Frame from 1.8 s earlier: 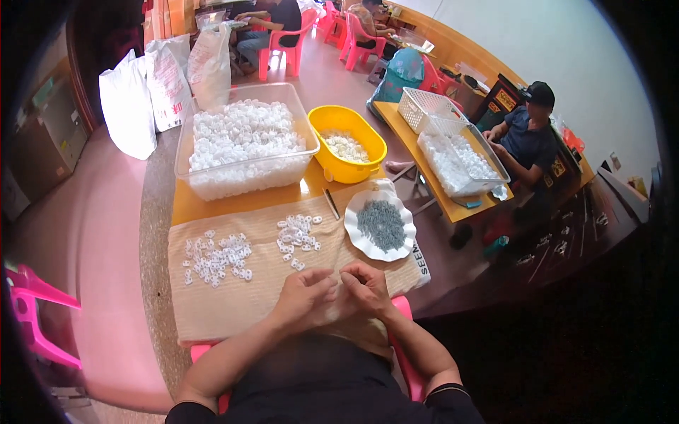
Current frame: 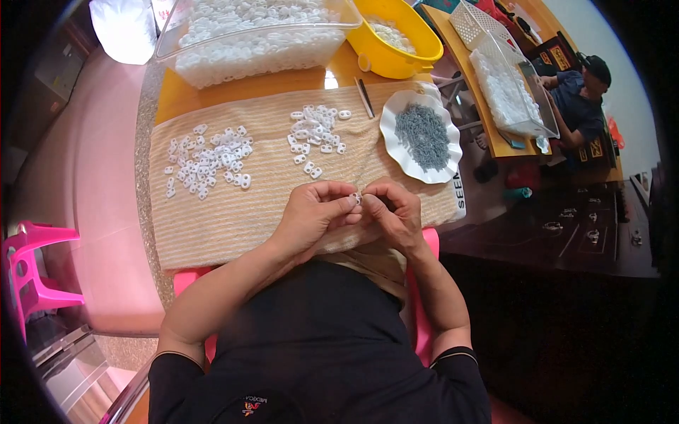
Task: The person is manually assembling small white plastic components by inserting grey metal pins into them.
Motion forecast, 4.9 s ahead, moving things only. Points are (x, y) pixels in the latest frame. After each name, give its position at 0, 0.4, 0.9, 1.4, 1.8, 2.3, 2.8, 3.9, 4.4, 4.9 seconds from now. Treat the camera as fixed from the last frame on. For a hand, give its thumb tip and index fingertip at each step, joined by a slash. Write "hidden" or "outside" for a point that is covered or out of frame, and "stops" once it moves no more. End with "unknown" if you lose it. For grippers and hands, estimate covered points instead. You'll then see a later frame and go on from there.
white plastic clip half: (354, 199) (355, 199) (356, 200) (355, 200) (356, 199) (356, 196) (356, 200) (352, 192) (345, 182) (345, 178)
white plastic clip half with holes: (345, 114) (345, 114) (345, 114) (345, 114) (345, 114) (345, 114) (345, 114) hidden hidden (354, 179)
grey metal pin: (359, 197) (359, 197) (358, 197) (359, 197) (359, 197) (360, 194) (360, 197) (358, 188) (349, 178) hidden
right hand: (366, 198)/(364, 197) (367, 199)/(364, 201) (365, 200)/(363, 203) (363, 199)/(358, 202) (366, 198)/(360, 196) (369, 198)/(362, 194) (367, 197)/(361, 197) (352, 118)/(354, 114) (363, 144)/(363, 136) (361, 178)/(356, 173)

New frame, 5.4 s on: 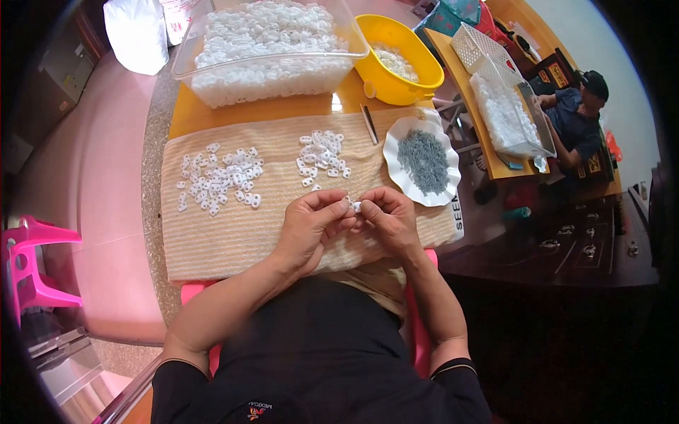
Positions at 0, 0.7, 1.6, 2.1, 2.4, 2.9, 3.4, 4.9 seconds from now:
left hand: (342, 202)/(344, 195) (344, 204)/(346, 198) (341, 203)/(344, 196) (344, 204)/(345, 198) (345, 206)/(348, 199) (345, 207)/(348, 200) (346, 207)/(349, 202) (317, 177)/(317, 170)
right hand: (365, 204)/(358, 201) (360, 212)/(352, 196) (368, 204)/(361, 195) (370, 202)/(363, 191) (369, 203)/(361, 192) (369, 204)/(361, 192) (369, 205)/(360, 194) (350, 210)/(354, 208)

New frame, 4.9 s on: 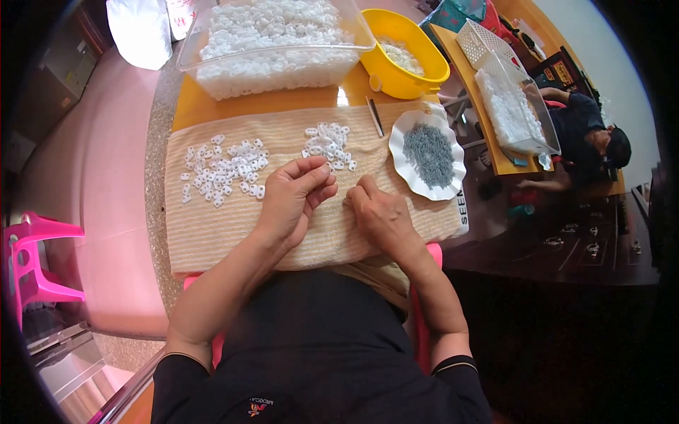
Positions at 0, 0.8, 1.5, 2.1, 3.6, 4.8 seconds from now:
left hand: (322, 168)/(323, 162) (323, 167)/(325, 161) (349, 190)/(352, 184) unknown
right hand: (355, 203)/(359, 200) (362, 203)/(354, 195) (366, 191)/(361, 187) (366, 190)/(360, 187) (365, 193)/(359, 196) (363, 193)/(358, 197)

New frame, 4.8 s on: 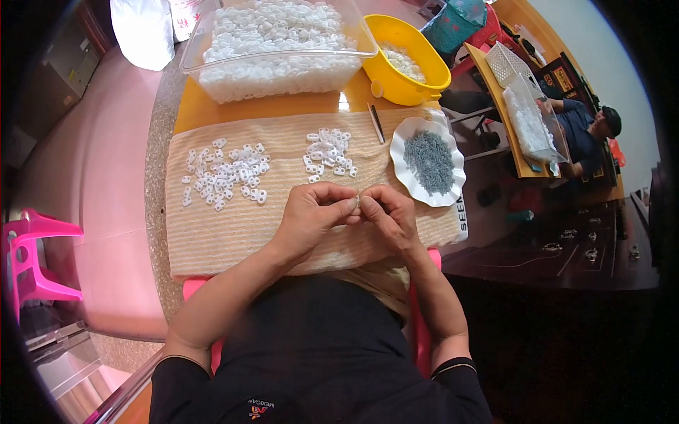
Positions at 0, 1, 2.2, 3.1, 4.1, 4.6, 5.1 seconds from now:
right hand: (365, 200)/(359, 204) (370, 197)/(359, 200) (370, 207)/(373, 200) (375, 211)/(372, 193) (371, 212)/(366, 196) stops

